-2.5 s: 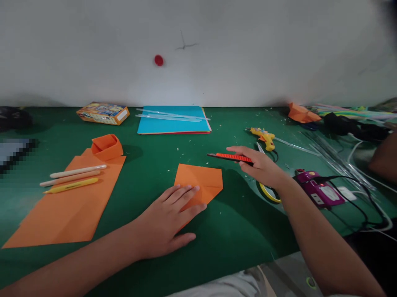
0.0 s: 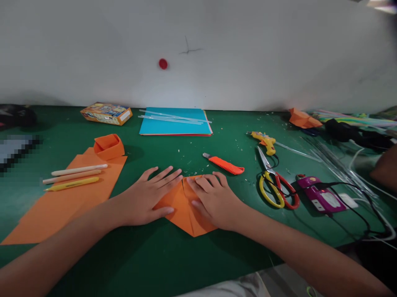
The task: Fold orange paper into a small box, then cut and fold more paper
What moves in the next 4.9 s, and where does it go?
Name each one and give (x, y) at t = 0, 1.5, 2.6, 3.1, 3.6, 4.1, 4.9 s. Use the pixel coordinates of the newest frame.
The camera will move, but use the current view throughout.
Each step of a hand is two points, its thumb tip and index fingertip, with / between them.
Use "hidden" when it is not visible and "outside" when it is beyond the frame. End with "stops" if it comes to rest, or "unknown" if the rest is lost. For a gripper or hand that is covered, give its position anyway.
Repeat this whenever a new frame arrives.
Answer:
left hand: (174, 208)/(184, 178) (174, 208)/(185, 179) (175, 198)/(183, 175) (190, 215)/(188, 180) stops
right hand: (193, 200)/(187, 180) (194, 202)/(191, 180) (196, 198)/(194, 172) (196, 203)/(192, 179) stops

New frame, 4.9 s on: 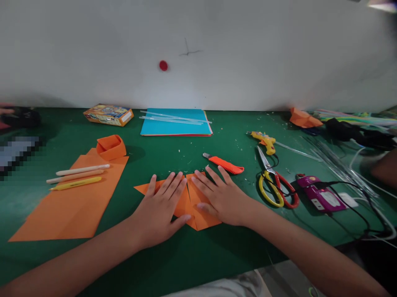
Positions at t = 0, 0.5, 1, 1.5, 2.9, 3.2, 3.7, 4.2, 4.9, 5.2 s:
creased orange paper square: (175, 198) (174, 194) (170, 197) (171, 198) (165, 199) stops
orange paper strip: (202, 203) (202, 199) (201, 199) (201, 199) (208, 198) (208, 198) (208, 198) (208, 194) (208, 187) (208, 189)
left hand: (191, 214)/(189, 181) (189, 212)/(189, 181) (187, 212)/(184, 180) (186, 214)/(184, 180) (190, 236)/(205, 206) (189, 236)/(206, 208) (190, 236)/(205, 209) stops
right hand: (197, 205)/(193, 178) (197, 199)/(190, 176) (197, 203)/(194, 176) (197, 205)/(193, 176) (203, 201)/(193, 183) (203, 201)/(193, 183) (204, 201)/(193, 182) (205, 196)/(192, 181) (210, 186)/(195, 174) (208, 188)/(193, 176)

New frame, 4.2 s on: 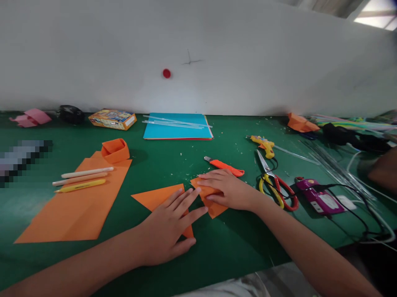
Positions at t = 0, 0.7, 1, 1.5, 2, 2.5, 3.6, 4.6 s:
orange paper strip: (210, 196) (211, 190) (211, 192) (210, 194) (210, 194) (212, 193) (246, 156) (240, 160)
right hand: (207, 198)/(194, 183) (212, 188)/(198, 176) (211, 191)/(196, 179) (208, 194)/(194, 182) (208, 195)/(196, 183) (210, 193)/(197, 178) (243, 156)/(244, 137) (238, 163)/(235, 147)

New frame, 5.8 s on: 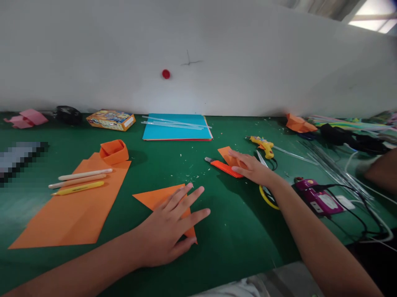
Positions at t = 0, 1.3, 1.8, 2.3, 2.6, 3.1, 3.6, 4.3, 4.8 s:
orange utility knife: (226, 168) (231, 160) (234, 159) (233, 161) (238, 154) (241, 156) (238, 161) (241, 160) (241, 160)
creased orange paper square: (168, 203) (172, 222) (169, 235) (166, 236) (161, 241) (153, 245) (151, 246) (169, 227) (197, 170)
left hand: (190, 232)/(208, 212) (181, 204)/(186, 194) (184, 210)/(187, 204) (181, 206)/(178, 211) (185, 208)/(171, 214) (184, 213)/(170, 218) (184, 212)/(169, 218) (177, 201)/(174, 207) (184, 203)/(192, 203)
right hand: (232, 168)/(227, 154) (234, 164)/(232, 147) (237, 163)/(234, 150) (236, 166)/(232, 152) (239, 160)/(238, 147) (243, 159)/(241, 147) (235, 167)/(233, 153) (189, 225)/(186, 225) (218, 176)/(218, 180)

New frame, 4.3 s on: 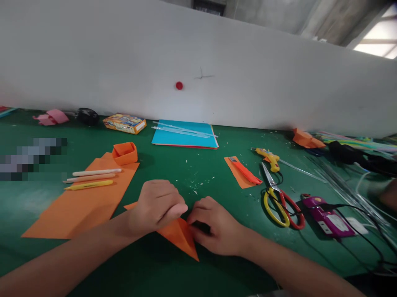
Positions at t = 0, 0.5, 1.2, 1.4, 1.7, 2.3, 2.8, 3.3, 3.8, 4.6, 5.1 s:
creased orange paper square: (174, 230) (203, 176) (202, 181) (200, 185) (196, 188) (194, 210) (202, 196) (199, 193) (199, 191) (199, 187) (199, 192)
left hand: (185, 204)/(180, 210) (189, 207)/(196, 208) (187, 207)/(195, 205) (187, 208)/(195, 206) (187, 207)/(196, 194) (170, 199)/(193, 199) (185, 208)/(201, 199) (188, 211)/(196, 194) (190, 212)/(195, 194) (191, 216)/(195, 193) (185, 193)/(182, 201)
right hand: (191, 231)/(189, 230) (223, 184)/(223, 188) (222, 183)/(219, 173) (223, 186)/(210, 172) (221, 189)/(209, 174) (215, 190)/(205, 187) (223, 184)/(214, 180) (224, 185)/(216, 182) (224, 182)/(216, 180) (216, 193)/(207, 192) (212, 194)/(210, 189)

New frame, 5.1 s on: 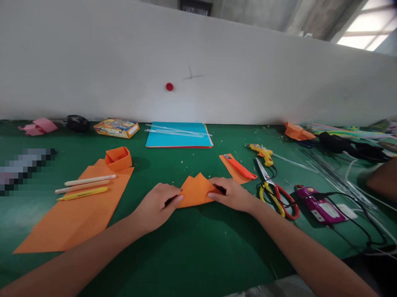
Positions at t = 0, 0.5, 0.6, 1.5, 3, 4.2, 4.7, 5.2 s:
left hand: (181, 195)/(179, 203) (180, 204)/(195, 201) (181, 204)/(196, 201) (183, 205)/(194, 193) (189, 215)/(193, 195) stops
right hand: (208, 194)/(207, 189) (208, 193)/(199, 191) (208, 192)/(199, 191) (205, 195)/(197, 185) (202, 204)/(187, 184) stops

